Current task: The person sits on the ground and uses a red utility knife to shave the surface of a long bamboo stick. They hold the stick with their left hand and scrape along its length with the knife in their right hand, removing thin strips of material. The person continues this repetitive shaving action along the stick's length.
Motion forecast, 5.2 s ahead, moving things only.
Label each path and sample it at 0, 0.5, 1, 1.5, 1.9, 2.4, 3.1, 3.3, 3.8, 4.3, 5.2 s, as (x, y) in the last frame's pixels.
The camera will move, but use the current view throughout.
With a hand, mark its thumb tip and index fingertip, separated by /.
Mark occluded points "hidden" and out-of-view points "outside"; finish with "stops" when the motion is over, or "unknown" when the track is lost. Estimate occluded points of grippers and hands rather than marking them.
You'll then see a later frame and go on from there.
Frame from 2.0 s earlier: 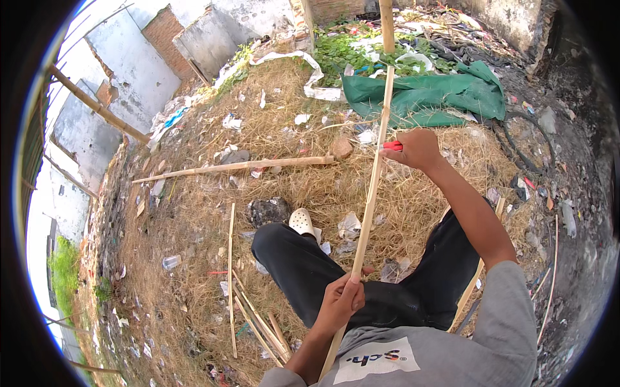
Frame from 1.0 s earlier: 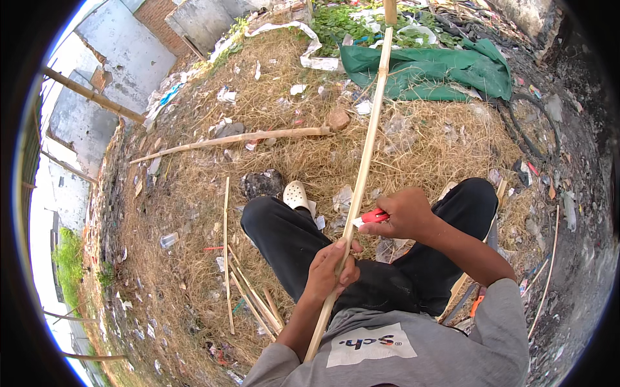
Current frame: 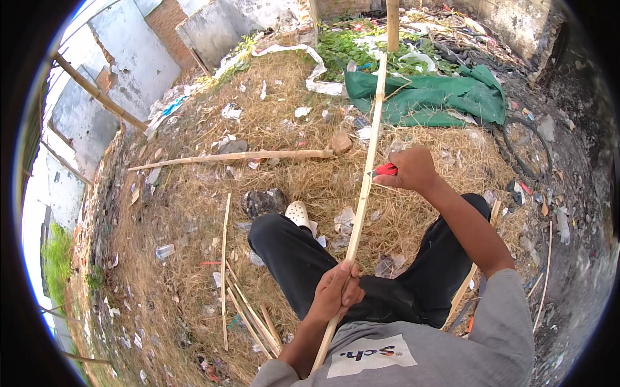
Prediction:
long split bamboo strip: (361, 208) (378, 211) (372, 228) (348, 247) (304, 172) (380, 73) (344, 111) (343, 109) (348, 112) (332, 122) (345, 118)
red utility knife: (386, 170) (413, 126) hidden hidden hidden hidden hidden hidden hidden hidden hidden
machete with wooden handle: (462, 315) (462, 315) (462, 315) (462, 315) (451, 327) (447, 327) (486, 315) (542, 266) (405, 158) (385, 131) (392, 194)
left hand: (342, 260)/(356, 275) (354, 269)/(364, 285) (358, 262)/(361, 275) (338, 239)/(354, 226) (336, 138)/(357, 124) (381, 36)/(378, 43) (310, 39)/(320, 52) (314, 40)/(325, 59) (325, 46)/(331, 63) (307, 71)/(316, 91) (321, 61)/(323, 67)
right hand: (374, 180)/(401, 168) (406, 126)/(427, 135) (491, 202)/(488, 215) (433, 304)/(434, 309) (426, 350)/(429, 354) (418, 347)/(415, 350) (481, 334)/(481, 335) (516, 304)/(517, 304) (396, 202)/(402, 214) (376, 196)/(381, 209) (388, 237)/(392, 244)

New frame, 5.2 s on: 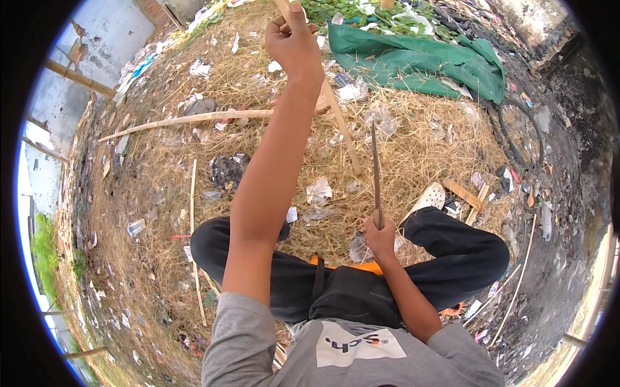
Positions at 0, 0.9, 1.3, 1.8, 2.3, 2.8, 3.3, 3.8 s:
long split bamboo strip: (323, 82) (320, 88) (305, 84) (271, 76) (259, 88) (253, 89) (259, 91) (264, 86)
machete with wooden handle: (376, 182) (367, 140) (362, 193) (326, 157) (304, 148) (337, 172) (314, 157) (328, 171)
left hand: (294, 7)/(298, 15) (292, 13)/(299, 34) (267, 22)/(282, 39) (244, 38)/(266, 69) (219, 56)/(245, 83) (214, 60)/(238, 83) (214, 58)/(241, 79) (219, 53)/(245, 76)
right hand: (366, 219)/(371, 228) (349, 191)/(354, 200) (355, 218)/(357, 222) (314, 196)/(322, 207) (309, 195)/(313, 203) (324, 199)/(329, 206) (319, 201)/(324, 204) (334, 209)/(339, 212)

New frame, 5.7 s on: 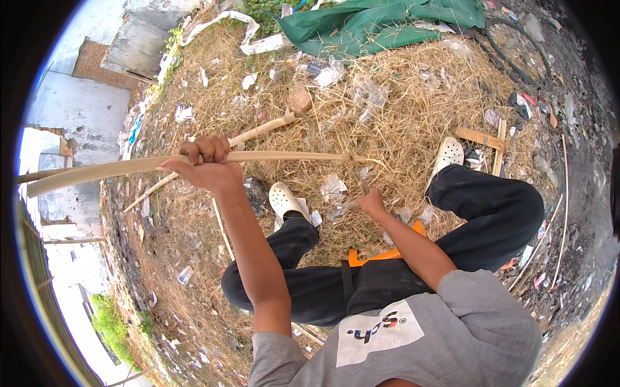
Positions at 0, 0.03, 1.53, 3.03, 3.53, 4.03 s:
long split bamboo strip: (211, 158) (211, 158) (203, 148) (519, 200) (541, 241) hidden
machete with wooden handle: (360, 178) (363, 179) (387, 192) (404, 210) stops
left hand: (156, 175)/(197, 163) (157, 177)/(196, 165) (156, 155)/(194, 145) unknown
right hand: (356, 197)/(365, 200) (355, 197)/(364, 200) (382, 199)/(388, 202) (509, 212)/(545, 189) (522, 282)/(524, 286) unknown

